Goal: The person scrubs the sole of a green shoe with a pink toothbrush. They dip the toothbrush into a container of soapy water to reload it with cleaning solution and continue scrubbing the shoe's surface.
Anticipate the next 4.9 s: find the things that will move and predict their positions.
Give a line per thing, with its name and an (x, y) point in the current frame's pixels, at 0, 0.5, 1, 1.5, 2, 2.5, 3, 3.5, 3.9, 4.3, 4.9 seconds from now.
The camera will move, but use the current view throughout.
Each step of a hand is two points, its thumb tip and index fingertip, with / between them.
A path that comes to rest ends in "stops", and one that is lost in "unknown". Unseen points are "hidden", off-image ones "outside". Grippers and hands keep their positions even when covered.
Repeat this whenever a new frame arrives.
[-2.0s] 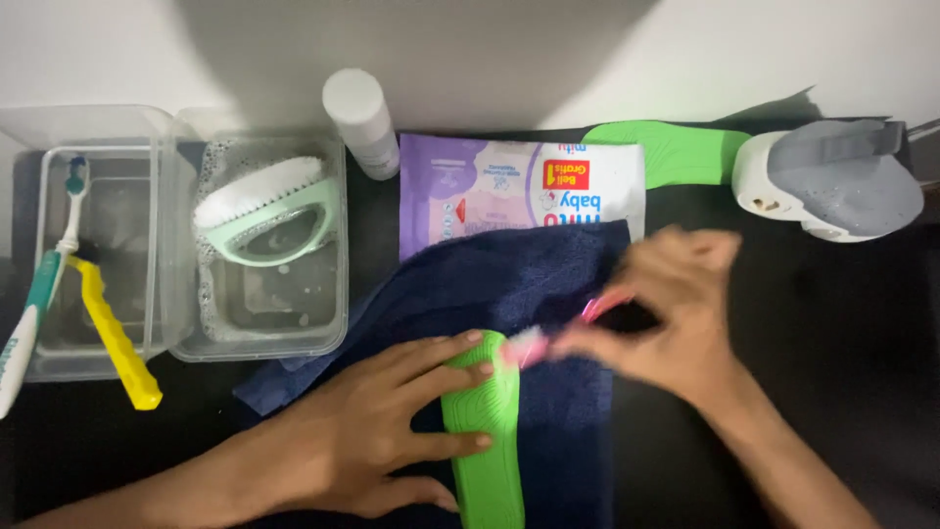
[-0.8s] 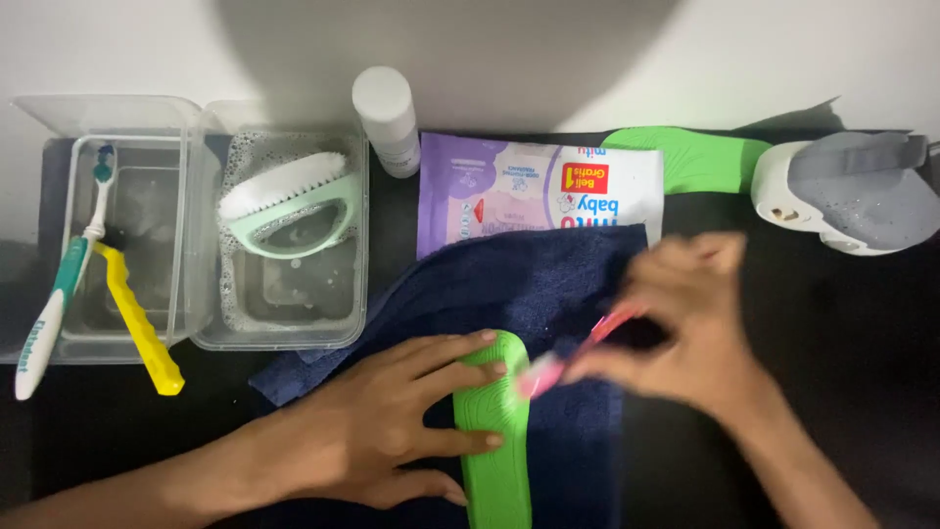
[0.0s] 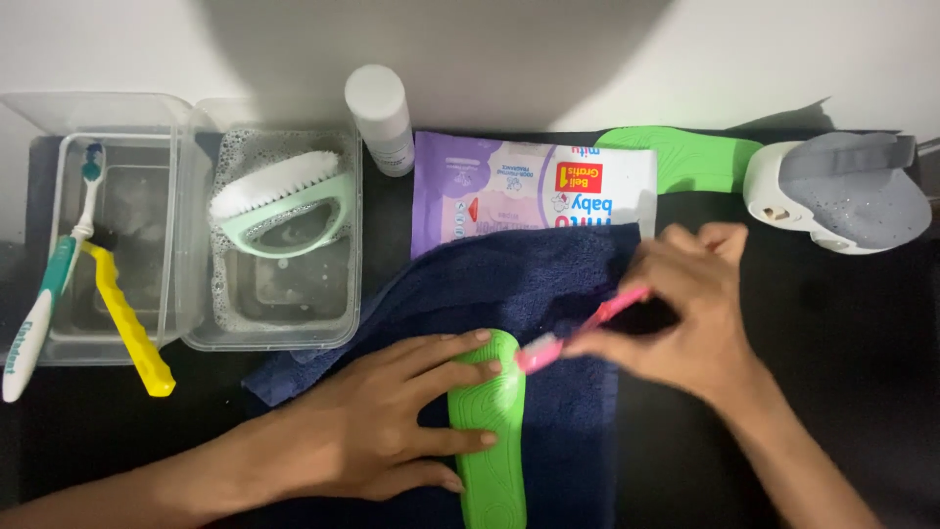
pink toothbrush: (602, 313) (600, 315) (585, 339) (582, 353) (573, 355) (577, 348) (599, 328) (596, 298) (576, 347) (591, 301) (592, 330)
left hand: (469, 487)/(491, 441) (473, 479)/(491, 443) (473, 476)/(491, 441) (471, 479)/(491, 444) (469, 479)/(492, 441) (468, 465)/(478, 432) stops
right hand: (565, 358)/(612, 314) (561, 364)/(614, 315) (542, 392)/(590, 343) (534, 408)/(602, 351) (519, 415)/(596, 352) (528, 404)/(594, 344) (553, 382)/(605, 328) (548, 323)/(618, 299) (531, 400)/(591, 343) (552, 335)/(601, 303) (562, 374)/(602, 327)

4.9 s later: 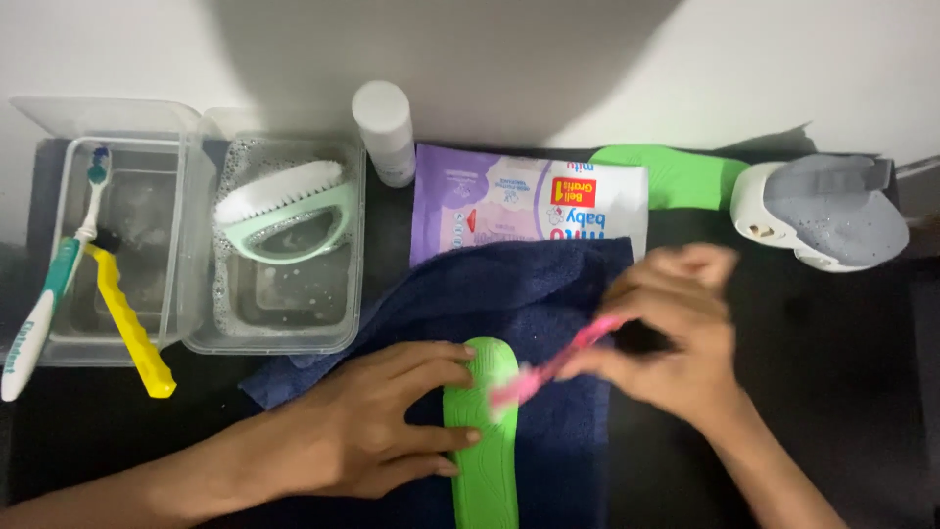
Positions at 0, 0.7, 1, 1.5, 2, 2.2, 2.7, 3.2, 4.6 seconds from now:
pink toothbrush: (585, 338) (609, 305) (587, 337) (593, 336) (601, 321) (571, 351) (550, 384) (574, 342) (535, 381)
left hand: (461, 466)/(473, 440) (462, 466)/(475, 436) (459, 468)/(472, 437) (461, 468)/(473, 437) (462, 461)/(476, 434) (461, 469)/(477, 439) (454, 471)/(448, 439) (450, 453)/(448, 439) (445, 443)/(453, 436)
right hand: (555, 381)/(594, 335) (577, 330)/(617, 313) (561, 375)/(591, 346) (572, 370)/(596, 342) (584, 352)/(606, 325) (551, 387)/(569, 369) (528, 414)/(551, 391) (558, 372)/(578, 347) (520, 401)/(538, 386)

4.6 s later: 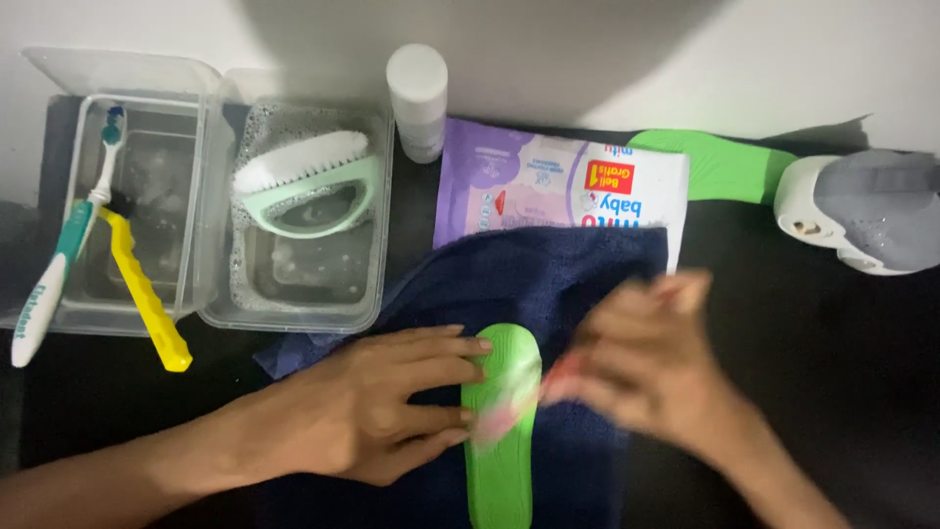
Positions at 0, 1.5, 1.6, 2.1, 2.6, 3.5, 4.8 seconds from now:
pink toothbrush: (562, 373) (564, 376) (587, 326) (558, 369) (568, 369) (565, 381) (591, 335)
left hand: (467, 432)/(475, 425) (464, 391)/(479, 360) (466, 391)/(480, 358) (465, 386)/(483, 357) (460, 406)/(486, 355) (456, 376)/(486, 346) (475, 409)/(508, 326)
right hand: (548, 394)/(564, 379) (545, 410)/(563, 389) (568, 349)/(592, 321) (541, 393)/(558, 374) (539, 389)/(571, 371) (538, 407)/(569, 382) (555, 356)/(583, 342)

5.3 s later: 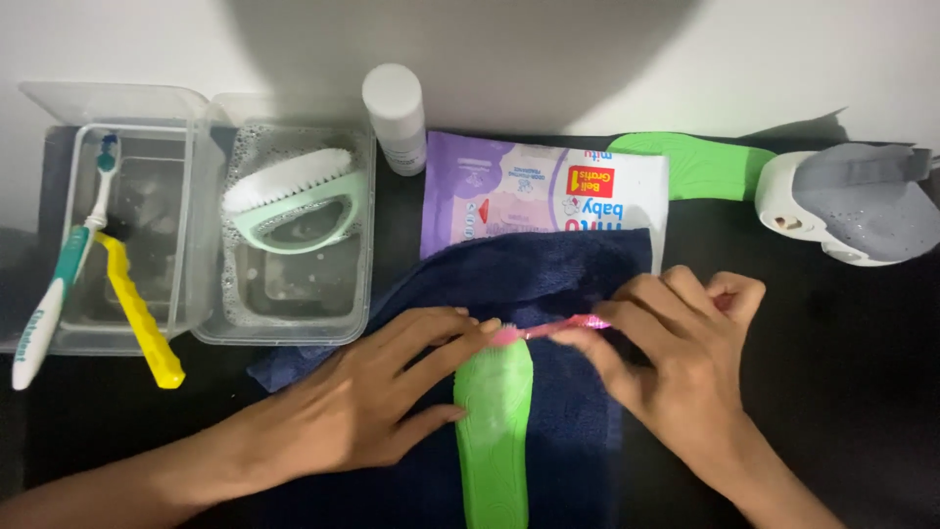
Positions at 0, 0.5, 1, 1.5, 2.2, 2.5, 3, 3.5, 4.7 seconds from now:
pink toothbrush: (580, 322) (594, 327) (605, 334) (591, 327) (595, 319) (561, 351) (570, 331) (564, 345) (565, 332)
left hand: (466, 411)/(495, 329) (469, 413)/(497, 334) (470, 415)/(496, 331) (468, 412)/(496, 337) (471, 416)/(497, 333) (467, 415)/(494, 330) (467, 416)/(497, 330) (463, 414)/(492, 327) (468, 432)/(493, 335)
right hand: (546, 333)/(591, 324) (559, 354)/(594, 332) (574, 356)/(606, 341) (561, 352)/(589, 330) (566, 331)/(602, 322) (531, 365)/(568, 354) (536, 338)/(576, 335) (527, 359)/(568, 349) (537, 351)/(569, 325)

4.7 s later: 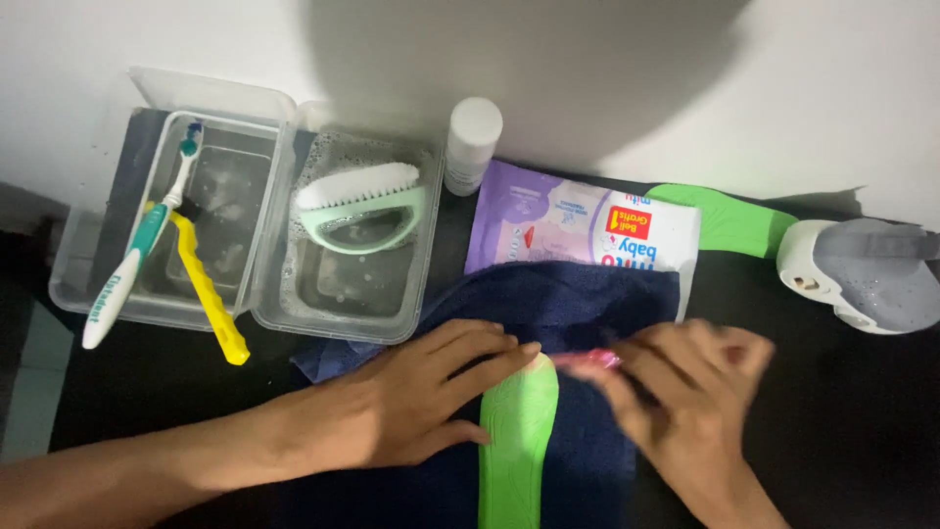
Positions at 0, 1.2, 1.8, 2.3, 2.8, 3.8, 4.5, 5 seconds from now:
pink toothbrush: (596, 359) (610, 359) (623, 380) (617, 375) (581, 439) (642, 341) (622, 404) (652, 348)
left hand: (492, 444)/(531, 353) (496, 438)/(530, 350) (498, 438)/(533, 350) (496, 437)/(522, 361) (481, 407)/(524, 359) (484, 415)/(526, 337) stops
right hand: (567, 373)/(600, 352) (597, 377)/(600, 368) (610, 400)/(624, 391) (589, 385)/(623, 375) (563, 463)/(587, 445) (617, 353)/(662, 355) (611, 431)/(616, 398) (641, 359)/(669, 358)

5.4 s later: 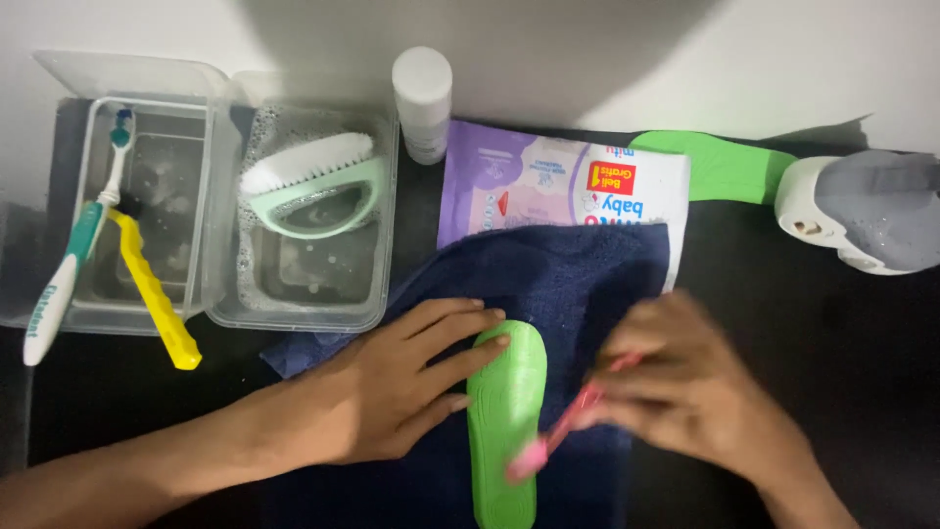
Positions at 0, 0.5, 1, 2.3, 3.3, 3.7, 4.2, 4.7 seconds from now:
pink toothbrush: (589, 395) (631, 310) (590, 360) (606, 340) (641, 337) (673, 315) (591, 369) (615, 342)
green shoe insole: (504, 423) (504, 424) (502, 424) (504, 423) (552, 443) (507, 403) (495, 397) (490, 389)
left hand: (471, 399)/(505, 342) (469, 401)/(505, 341) (468, 403)/(504, 344) (501, 494)/(547, 511) (489, 477)/(526, 434) (464, 449)/(478, 410) (483, 479)/(526, 373) (470, 458)/(520, 363)
right hand: (578, 429)/(580, 400) (623, 314)/(652, 304) (582, 380)/(581, 365) (593, 358)/(606, 331) (670, 297)/(619, 261) (687, 329)/(648, 266) (550, 388)/(595, 368) (578, 362)/(629, 341)

